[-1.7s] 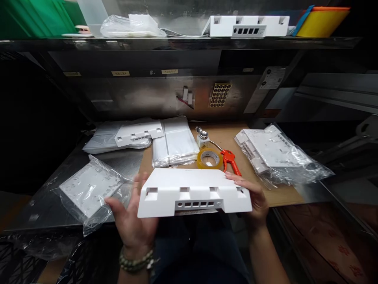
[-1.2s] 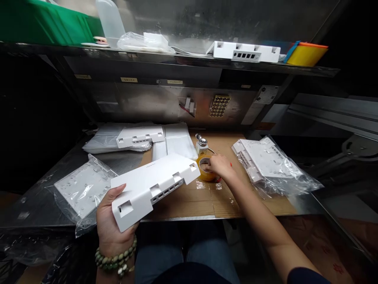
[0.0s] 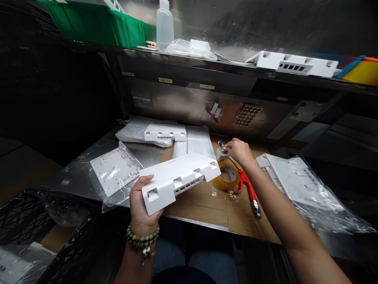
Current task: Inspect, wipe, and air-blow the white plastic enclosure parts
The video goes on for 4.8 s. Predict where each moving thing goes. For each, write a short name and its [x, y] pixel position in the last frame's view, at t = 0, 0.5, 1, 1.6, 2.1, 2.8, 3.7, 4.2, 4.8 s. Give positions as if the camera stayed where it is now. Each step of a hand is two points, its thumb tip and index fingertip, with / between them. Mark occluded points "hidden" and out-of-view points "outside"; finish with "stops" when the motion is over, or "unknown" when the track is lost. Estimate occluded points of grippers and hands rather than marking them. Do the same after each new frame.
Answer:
white plastic enclosure cover: [175, 180] [177, 180] [179, 183] [185, 185] [187, 178] [192, 193] [202, 199] [198, 197] [207, 188]
small white wiping pad: [225, 148] [190, 193] [194, 195] [211, 182] [227, 181] [241, 182] [252, 186] [255, 185] [257, 180]
right hand: [228, 147]/[225, 148] [190, 194]/[190, 190] [190, 198]/[190, 195] [211, 185]/[211, 182] [225, 185]/[230, 178] [244, 182]/[236, 179] [254, 187]/[245, 186] [259, 186]/[253, 184] [261, 179]/[251, 181]

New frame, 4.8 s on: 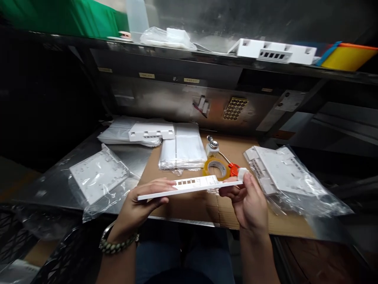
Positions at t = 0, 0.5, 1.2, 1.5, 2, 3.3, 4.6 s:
white plastic enclosure cover: [190, 187] [192, 184] [179, 174] [174, 175] [167, 172] [167, 198] [174, 207]
small white wiping pad: [242, 174] [247, 176] [184, 204] [169, 210] [221, 182] [219, 158] [173, 171]
left hand: [171, 196]/[174, 192] [121, 185]/[159, 174] [159, 165]/[162, 155] [157, 165]/[152, 153] [134, 168]/[150, 160] [128, 191]/[134, 174] [170, 188]/[161, 172]
right hand: [245, 172]/[236, 175] [251, 175]/[238, 177] [179, 209]/[177, 200] [167, 214]/[161, 214] [219, 185]/[219, 183] [222, 160]/[218, 157] [172, 177]/[168, 172]

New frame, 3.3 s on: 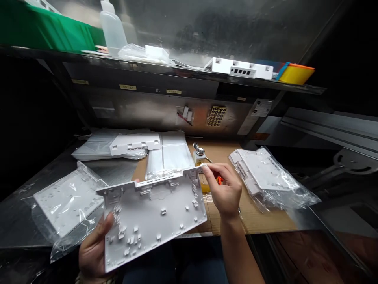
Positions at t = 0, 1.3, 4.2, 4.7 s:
white plastic enclosure cover: [155, 215] [162, 225] outside [145, 258]
small white wiping pad: [204, 166] [158, 186] [204, 175] [204, 175]
orange air blow gun: [220, 180] [220, 180] outside [233, 179]
left hand: [108, 215]/[115, 194] [155, 205]/[146, 188] outside unknown
right hand: [206, 168]/[202, 166] [156, 194]/[150, 190] outside [231, 177]/[236, 180]

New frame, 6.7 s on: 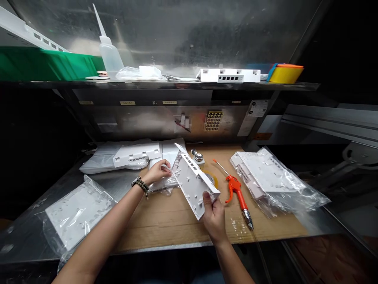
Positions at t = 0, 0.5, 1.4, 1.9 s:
white plastic enclosure cover: [194, 181] [195, 180] [198, 192] [202, 194]
left hand: [174, 170]/[172, 169] [162, 155]/[167, 152] [172, 154]/[180, 155] [179, 160]/[192, 148]
right hand: [204, 192]/[199, 187] [204, 190]/[202, 184] [207, 213]/[206, 205] [211, 209]/[210, 205]

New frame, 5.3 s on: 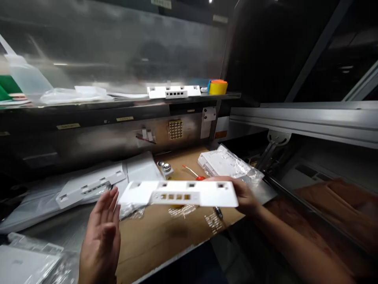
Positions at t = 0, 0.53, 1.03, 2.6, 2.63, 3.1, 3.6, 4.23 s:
white plastic enclosure cover: [178, 194] [100, 281] [118, 275] [137, 249] [136, 245] [126, 239] [121, 240] [122, 238]
small white wiping pad: hidden [169, 195] [169, 195] hidden hidden hidden [119, 281] [190, 194]
right hand: [225, 194]/[213, 183] [167, 234]/[158, 231] [176, 234]/[168, 220] [175, 205]/[167, 200] [174, 200]/[167, 196] [173, 187]/[176, 188] [126, 281]/[104, 283] [185, 198]/[181, 196]

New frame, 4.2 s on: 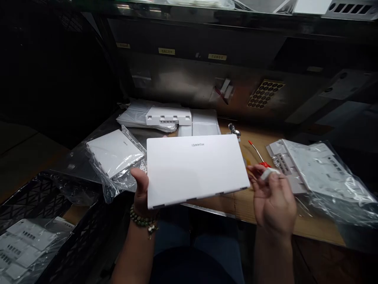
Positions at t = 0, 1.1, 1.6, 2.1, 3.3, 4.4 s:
white plastic enclosure cover: [196, 170] [201, 204] [191, 199] [200, 192] [169, 184] hidden
small white wiping pad: [269, 174] [289, 201] [277, 198] [266, 191] [237, 132] [233, 164]
right hand: [270, 175]/[263, 170] [288, 202]/[271, 196] [282, 200]/[267, 191] [274, 193]/[262, 189] [239, 131]/[237, 133] [231, 163]/[231, 161]

